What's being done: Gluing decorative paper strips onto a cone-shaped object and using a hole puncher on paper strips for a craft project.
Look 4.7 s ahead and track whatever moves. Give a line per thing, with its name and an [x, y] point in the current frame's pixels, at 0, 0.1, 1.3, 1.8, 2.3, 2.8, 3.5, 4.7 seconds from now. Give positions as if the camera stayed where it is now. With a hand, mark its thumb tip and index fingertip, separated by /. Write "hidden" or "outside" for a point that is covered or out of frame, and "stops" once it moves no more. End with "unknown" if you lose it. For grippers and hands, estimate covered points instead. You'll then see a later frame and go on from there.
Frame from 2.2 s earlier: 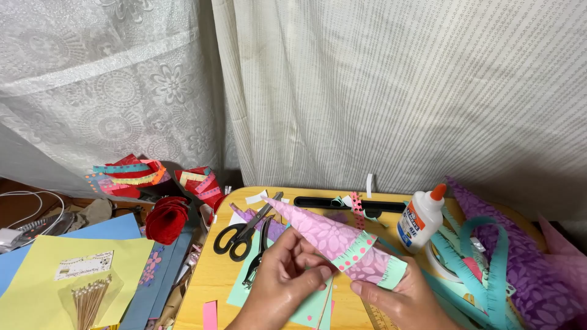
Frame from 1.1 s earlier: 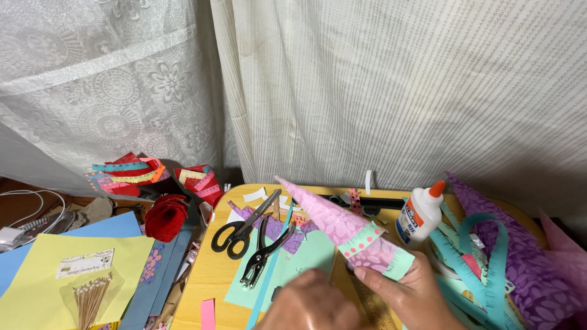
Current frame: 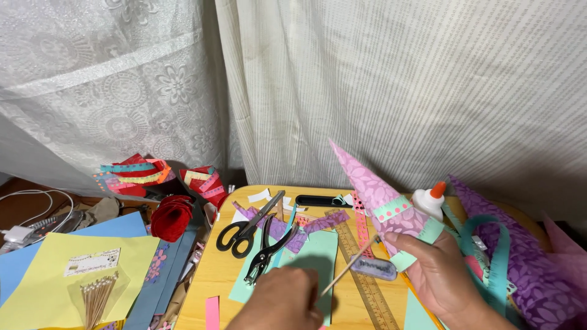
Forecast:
pink patterned paper cone with mint fringe: [385, 207] [388, 204] [353, 243] [351, 245] [348, 241] [348, 241] [349, 240] [344, 243]
long wooden skewer: [332, 284] [309, 284] [255, 262] [257, 260] [257, 255] stops
left hand: [312, 314]/[308, 309] [299, 306]/[310, 295] [320, 264]/[314, 262] [318, 265]/[314, 262] [317, 261]/[312, 260] [317, 261]/[311, 258] [316, 261]/[305, 258] [315, 260]/[304, 257]
right hand: [387, 234]/[387, 209] [391, 232]/[391, 205] [364, 276]/[360, 252] [364, 275]/[359, 254] [359, 273]/[352, 240] [358, 273]/[351, 245] [357, 275]/[353, 252] [355, 280]/[351, 261]

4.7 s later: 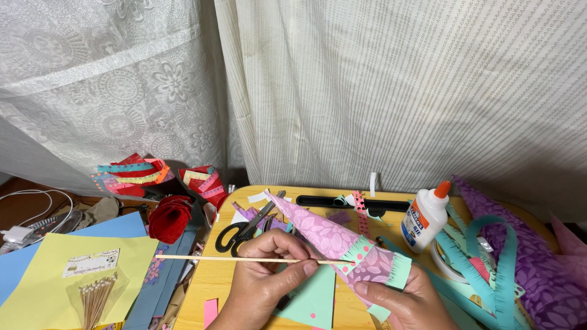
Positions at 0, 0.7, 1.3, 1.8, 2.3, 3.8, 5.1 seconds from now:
pink patterned paper cone with mint fringe: [345, 246] [344, 245] [344, 245] [339, 243] [340, 244] [346, 243] [378, 201]
long wooden skewer: [255, 259] [254, 261] [255, 261] [255, 269] [254, 267] [257, 277] [310, 263]
left hand: [315, 265]/[303, 262] [316, 266]/[304, 265] [316, 264]/[306, 263] [316, 267]/[308, 265] [314, 267]/[299, 267] [313, 272]/[306, 271] [324, 271]/[326, 237]
right hand: [356, 284]/[352, 264] [356, 283]/[349, 264] [353, 283]/[345, 258] [351, 276]/[342, 264] [356, 276]/[340, 256] [351, 281]/[354, 274] [398, 247]/[386, 205]

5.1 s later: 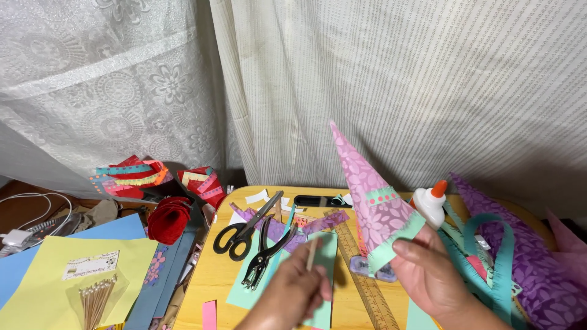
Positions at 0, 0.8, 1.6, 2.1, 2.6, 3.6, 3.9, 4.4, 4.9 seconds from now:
pink patterned paper cone with mint fringe: [376, 200] [341, 274] [327, 226] [348, 223] [367, 219] [355, 215] [359, 211] [355, 214] [353, 213]
long wooden skewer: [309, 261] [368, 309] stops
white glue bottle with orange tip: [427, 208] [427, 208] [427, 208] [427, 208] [427, 208] [427, 208] [427, 208] [413, 208] [503, 183]
left hand: [323, 269]/[325, 236] [316, 295]/[312, 240] [328, 286]/[332, 281] [343, 284]/[331, 220] [387, 313]/[377, 300] [411, 210]/[429, 212] [412, 210]/[431, 207] [394, 210]/[403, 203] [458, 174]/[453, 174]
right hand: [396, 245]/[384, 204] [374, 285]/[354, 275] [387, 240]/[383, 218] [337, 287]/[327, 247] [351, 253]/[346, 252] [368, 274]/[355, 246] [357, 247]/[349, 238] [355, 250]/[348, 235] [362, 243]/[358, 234]

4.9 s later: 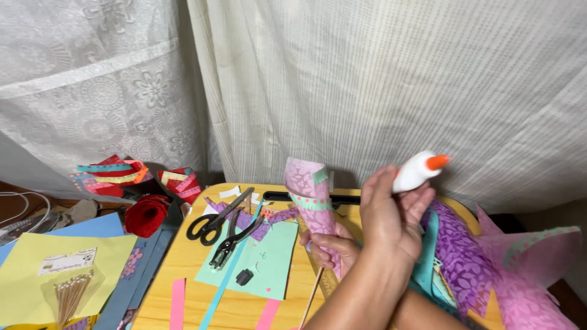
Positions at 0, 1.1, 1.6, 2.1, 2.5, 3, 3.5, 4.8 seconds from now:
pink patterned paper cone with mint fringe: [314, 206] [306, 216] [306, 240] [310, 245] [312, 245] [312, 247] [312, 246] [315, 243]
white glue bottle with orange tip: [415, 173] [138, 166] [163, 178] [176, 180] [179, 181] [179, 182] [180, 184] [180, 188]
left hand: [392, 169]/[390, 169] [158, 175]/[155, 170] [191, 196]/[176, 179] [203, 201]/[196, 182] [206, 202]/[197, 185] [209, 203]/[200, 188] [210, 205]/[200, 190] [210, 211]/[198, 194]
right hand: [320, 233]/[318, 225] [327, 243]/[319, 204] [328, 268]/[318, 225] [335, 274]/[327, 234] stops

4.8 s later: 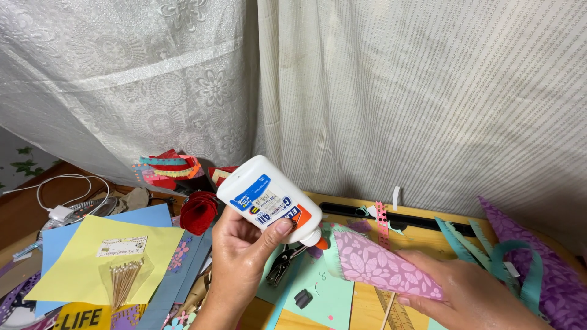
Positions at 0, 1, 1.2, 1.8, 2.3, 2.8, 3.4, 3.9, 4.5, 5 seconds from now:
pink patterned paper cone with mint fringe: [381, 265] [364, 241] [354, 244] [344, 251] [344, 251] [343, 249] [345, 255] stops
white glue bottle with orange tip: [271, 201] [233, 189] [232, 188] [252, 192] [257, 194] [239, 189] [254, 191] [257, 193] [246, 189] [256, 193]
left hand: [288, 224]/[274, 204] [238, 202]/[231, 178] [245, 203]/[230, 182] [275, 212]/[253, 193] [279, 213]/[258, 192] [258, 206]/[236, 185] [274, 209]/[254, 193] [277, 211]/[258, 194] [264, 206]/[245, 188] [278, 212]/[257, 194]
right hand: [403, 301]/[393, 259] [380, 272]/[380, 282] [369, 281]/[367, 294] [357, 289]/[351, 296] [357, 289]/[352, 294] [359, 286]/[356, 297] [362, 281]/[354, 301] [361, 284]/[354, 305] [367, 276]/[362, 321] [368, 277]/[364, 325]

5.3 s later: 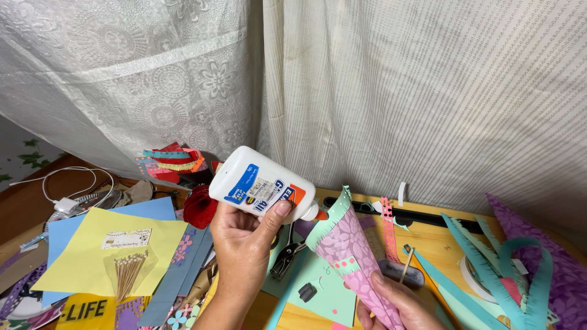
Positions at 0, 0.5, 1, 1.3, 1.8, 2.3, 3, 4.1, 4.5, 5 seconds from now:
pink patterned paper cone with mint fringe: [350, 253] [355, 253] [353, 255] [353, 255] [356, 254] [357, 254] [360, 254] [366, 253] [366, 253] [371, 252]
white glue bottle with orange tip: [264, 187] [248, 182] [264, 186] [267, 187] [248, 182] [266, 187] [254, 184] [267, 189] [256, 186] [262, 187]
left hand: [285, 206]/[265, 185] [264, 197]/[247, 178] [285, 204]/[266, 188] [287, 206]/[269, 188] [260, 196]/[246, 177] [286, 206]/[269, 189] [266, 198]/[251, 180] [288, 208]/[270, 189] [269, 200]/[255, 182] [282, 206]/[263, 190]
right hand: [372, 271]/[368, 322] [381, 266]/[347, 285] [379, 269]/[346, 286] [379, 270]/[346, 287] [382, 267]/[347, 286] [384, 266]/[348, 284] [386, 266]/[348, 284] [391, 264]/[351, 283] [390, 263]/[352, 283] [394, 263]/[357, 280]

